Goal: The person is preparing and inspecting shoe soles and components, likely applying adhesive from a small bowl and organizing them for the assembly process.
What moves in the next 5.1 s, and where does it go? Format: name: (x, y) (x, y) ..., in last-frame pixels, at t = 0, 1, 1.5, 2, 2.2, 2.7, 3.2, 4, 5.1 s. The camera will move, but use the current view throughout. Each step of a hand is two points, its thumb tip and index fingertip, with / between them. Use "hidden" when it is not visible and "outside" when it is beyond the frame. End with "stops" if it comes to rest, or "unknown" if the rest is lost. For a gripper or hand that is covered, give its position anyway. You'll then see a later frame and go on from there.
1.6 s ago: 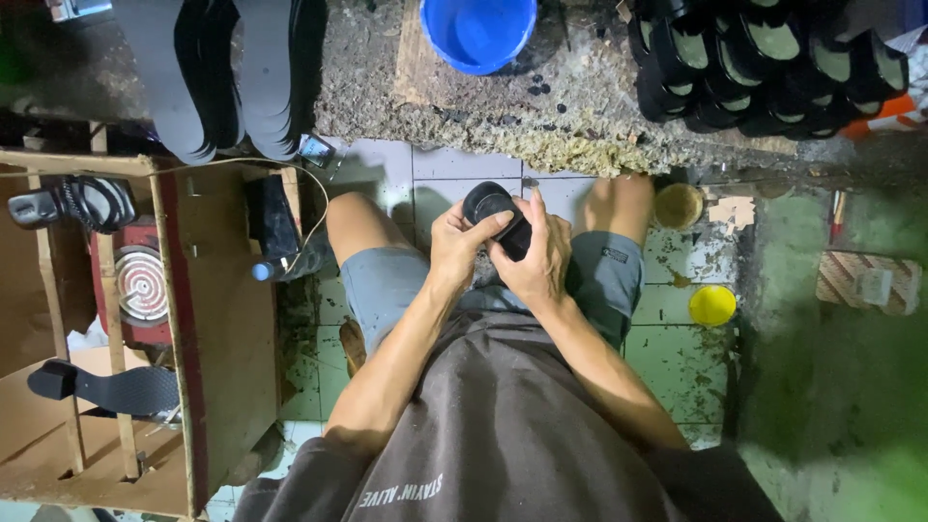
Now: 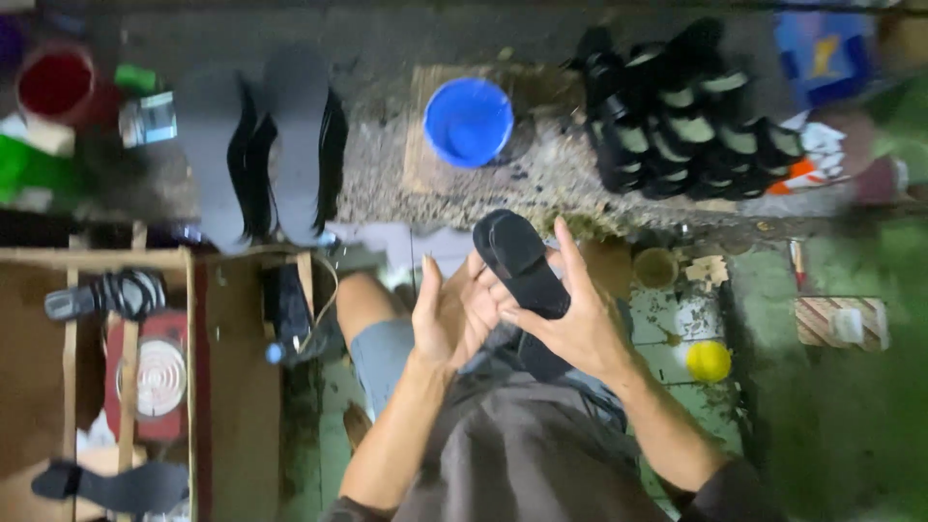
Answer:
black sole with heel attached: (534, 293) outside hidden hidden hidden outside hidden hidden hidden
black heel block: hidden hidden hidden hidden hidden hidden (486, 234) (417, 285) (428, 276)
left hand: (420, 258)/(505, 229) (425, 486)/outside (601, 375)/(627, 362) (517, 344)/(525, 335) (466, 330)/(475, 342) (519, 315)/(512, 343) (484, 287)/(444, 246) (434, 309)/(404, 275) (452, 303)/(405, 266)
right hand: (501, 315)/(559, 218) outside unknown

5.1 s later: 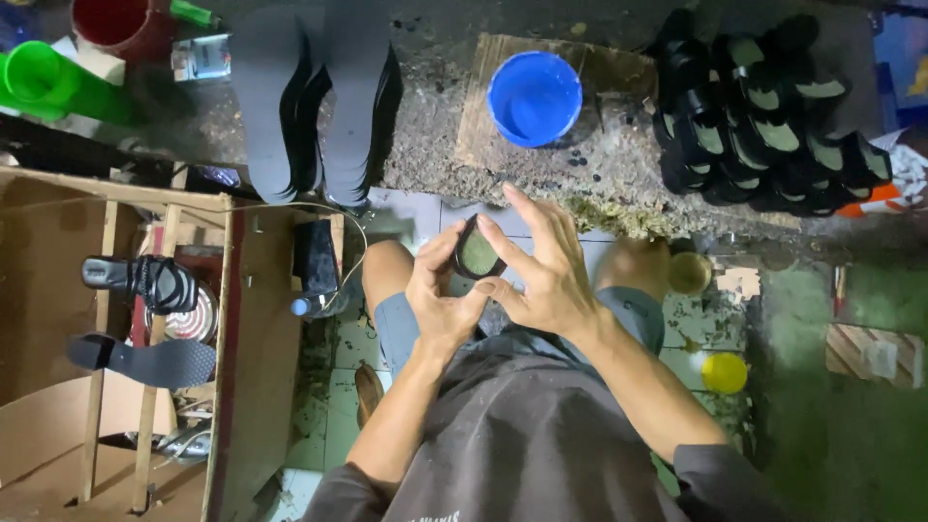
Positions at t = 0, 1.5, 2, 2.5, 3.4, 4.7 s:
black heel block: (478, 251) (486, 272) (496, 264) (588, 248) (578, 274) (523, 261)
flat black shoe sole: (355, 99) (355, 99) (355, 99) (355, 99) (551, 293) (535, 290)
left hand: (500, 282)/(454, 238) (453, 237)/(501, 271) (470, 231)/(495, 243) (378, 194)/(353, 153) (524, 247)/(531, 234) (528, 267)/(521, 250)
right hand: (476, 288)/(475, 216) (489, 323)/(459, 248) (493, 298)/(531, 207) (576, 271)/(618, 193) (560, 295)/(645, 256) (520, 276)/(561, 244)

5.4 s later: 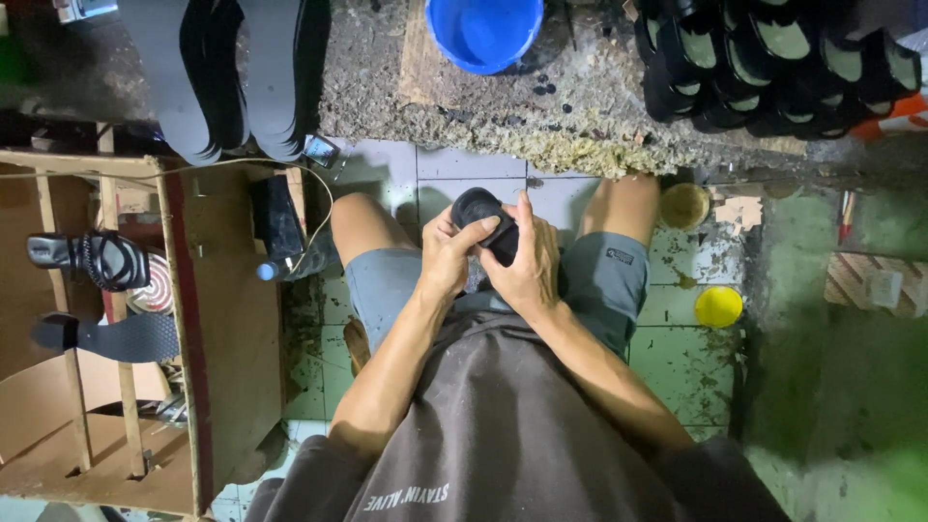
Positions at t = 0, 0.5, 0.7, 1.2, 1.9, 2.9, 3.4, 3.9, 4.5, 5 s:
black heel block: (481, 215) (431, 178) (435, 174) (439, 202) (450, 216) hidden hidden hidden hidden hidden
flat black shoe sole: (499, 248) (461, 245) (460, 243) (453, 250) (457, 260) outside hidden hidden hidden hidden
left hand: (492, 218)/(483, 213) (427, 172)/(434, 151) (358, 159)/(424, 166) (461, 220)/(443, 192) (476, 233)/(459, 207) unknown
right hand: (483, 240)/(527, 194) (489, 248)/(519, 187) (487, 253)/(521, 194) (450, 254)/(513, 196) (460, 232)/(502, 202) (431, 306)/(440, 215) (455, 286)/(473, 217) (503, 271)/(517, 221) (523, 234)/(545, 173) outside

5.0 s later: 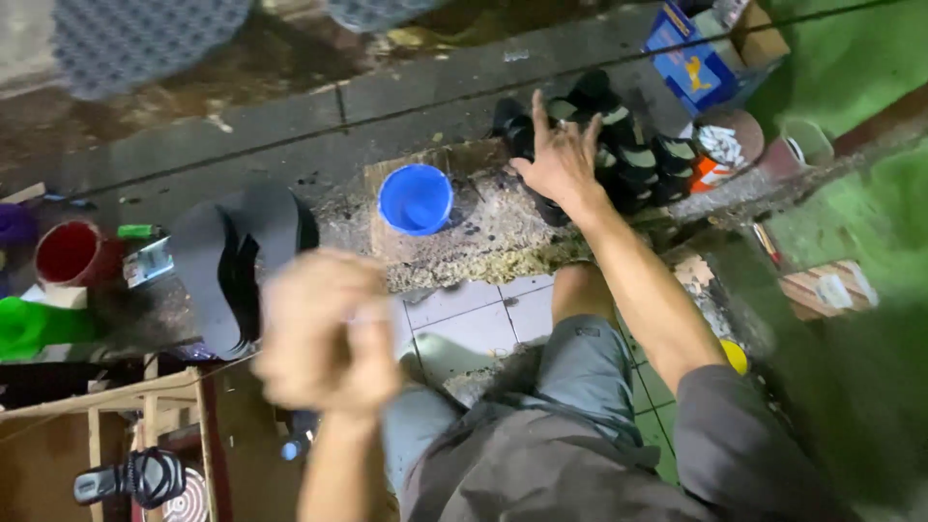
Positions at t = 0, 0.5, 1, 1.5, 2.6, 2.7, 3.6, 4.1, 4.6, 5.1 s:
black heel block: hidden (405, 325) (415, 366) (397, 340) (421, 359) (420, 361) (415, 349) (458, 322) (482, 303) (508, 300)
flat black shoe sole: (276, 232) (276, 232) (276, 232) (276, 232) (276, 232) (276, 232) (276, 232) (276, 232) (241, 325) (507, 355)
left hand: (357, 301)/(375, 301) (422, 334)/(376, 313) (424, 375)/(405, 348) (425, 353)/(373, 350) (417, 388)/(409, 343) (413, 385)/(411, 344) (385, 329)/(423, 350) (355, 310)/(328, 290) (344, 372)/(324, 362) (467, 308)/(479, 318)
right hand: (509, 164)/(539, 92) (425, 307)/(436, 244) (427, 196)/(427, 165) (423, 344)/(399, 335) (432, 367)/(381, 375) (443, 367)/(393, 381) (443, 405)/(397, 374) (456, 353)/(466, 258) (500, 319)/(494, 256) (526, 309)/(522, 266)

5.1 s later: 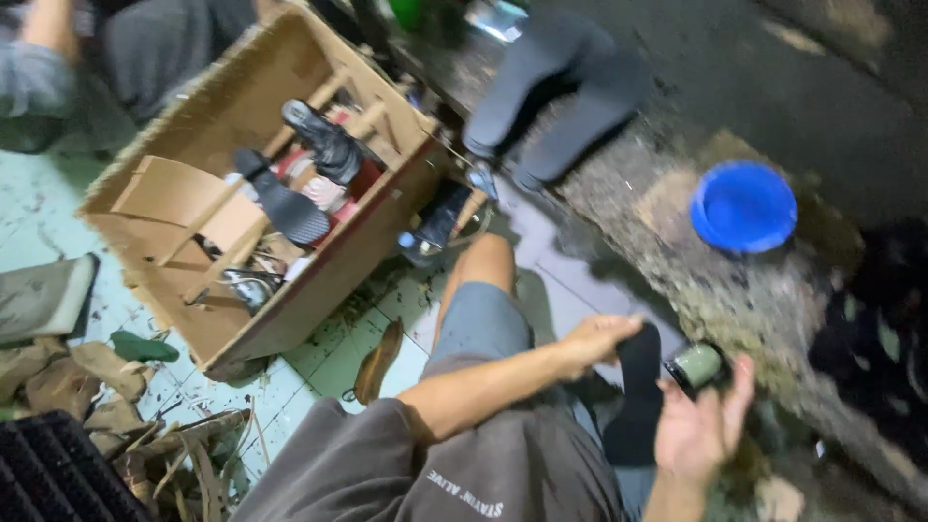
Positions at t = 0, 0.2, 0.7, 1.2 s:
black heel block: (696, 367) (681, 383) (661, 353) (659, 348)
flat black shoe sole: (637, 394) (638, 394) (679, 386) (678, 382)
left hand: (639, 323)/(635, 339) (633, 328)/(636, 328) (651, 379)/(659, 327) (653, 365)/(661, 337)
right hand: (707, 394)/(744, 363) (659, 393)/(738, 394) (659, 367)/(724, 371) (648, 361)/(715, 368)

